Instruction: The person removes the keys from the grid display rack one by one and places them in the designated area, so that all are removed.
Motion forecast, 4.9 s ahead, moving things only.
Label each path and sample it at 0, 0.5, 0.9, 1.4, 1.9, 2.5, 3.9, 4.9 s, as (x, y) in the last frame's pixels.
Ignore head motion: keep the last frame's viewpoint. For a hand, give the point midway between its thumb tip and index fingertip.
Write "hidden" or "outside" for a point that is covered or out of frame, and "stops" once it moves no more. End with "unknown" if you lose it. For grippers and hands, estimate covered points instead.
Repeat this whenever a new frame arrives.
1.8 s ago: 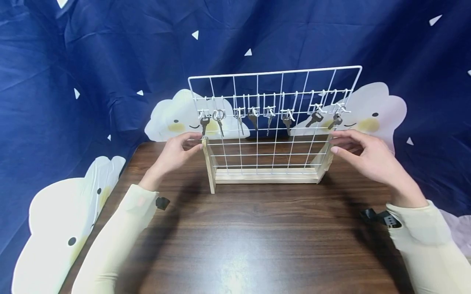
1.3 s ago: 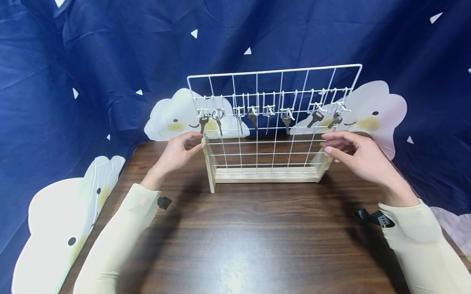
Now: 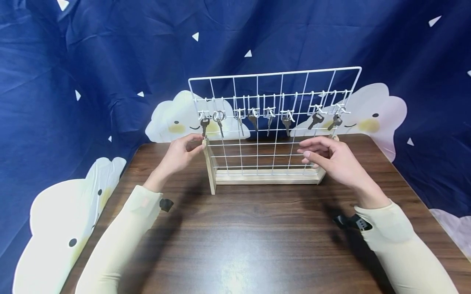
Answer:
right hand: (308, 150) (300, 148) (293, 147) (284, 147) (274, 147) (261, 146) (237, 144) (223, 140)

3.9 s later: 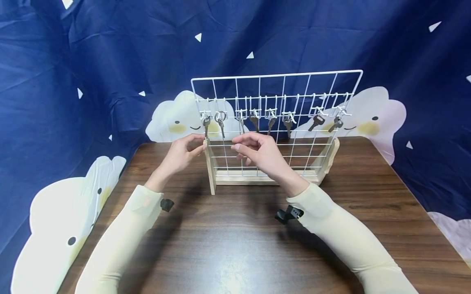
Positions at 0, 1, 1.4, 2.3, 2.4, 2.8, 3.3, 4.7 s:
right hand: (239, 145) (225, 140) (221, 139) (215, 134) (215, 133) (214, 130) (212, 129) (210, 131)

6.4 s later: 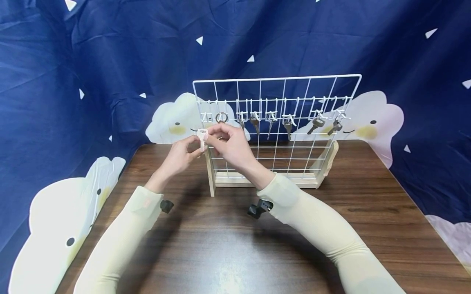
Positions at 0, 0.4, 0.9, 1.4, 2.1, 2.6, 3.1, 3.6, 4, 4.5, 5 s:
silver key with small ring: (202, 136) (202, 146) (208, 153) (214, 162) (219, 173) (219, 181) (220, 188) (220, 195) (220, 199) (222, 205) (223, 209)
right hand: (209, 137) (210, 145) (215, 153) (221, 159) (226, 170) (228, 178) (229, 185) (229, 193) (228, 197) (230, 203) (231, 206)

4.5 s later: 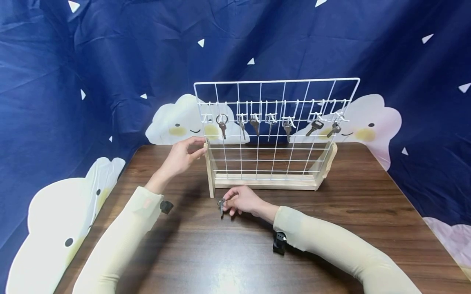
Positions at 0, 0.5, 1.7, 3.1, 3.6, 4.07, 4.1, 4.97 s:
right hand: (229, 203) (231, 207) (233, 199) (231, 177) (231, 165) (230, 159) (230, 158) (229, 141)

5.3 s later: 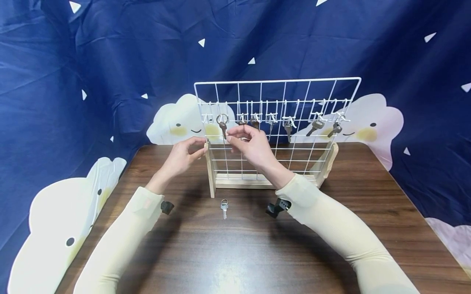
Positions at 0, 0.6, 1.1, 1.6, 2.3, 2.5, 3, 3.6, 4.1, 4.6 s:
silver key with larger ring: (223, 127) (223, 127) (222, 127) (219, 128) (218, 133) (219, 135) (219, 136) (217, 142) (219, 152) (223, 159)
right hand: (233, 136) (232, 133) (227, 132) (225, 133) (226, 134) (226, 136) (227, 138) (225, 140) (226, 150) (230, 157)

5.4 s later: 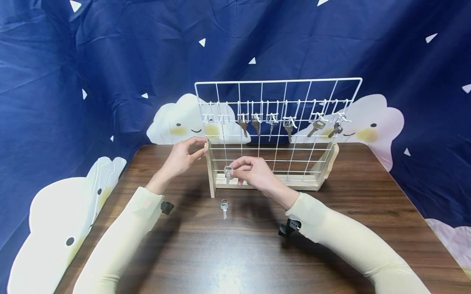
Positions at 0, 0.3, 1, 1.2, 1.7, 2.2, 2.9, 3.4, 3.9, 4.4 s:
silver key with larger ring: (228, 173) (229, 179) (231, 189) (231, 192) (233, 199) (233, 204) (237, 207) stops
right hand: (235, 171) (236, 175) (239, 185) (239, 188) (240, 196) (241, 201) (244, 203) (246, 200) (247, 192) (246, 184)

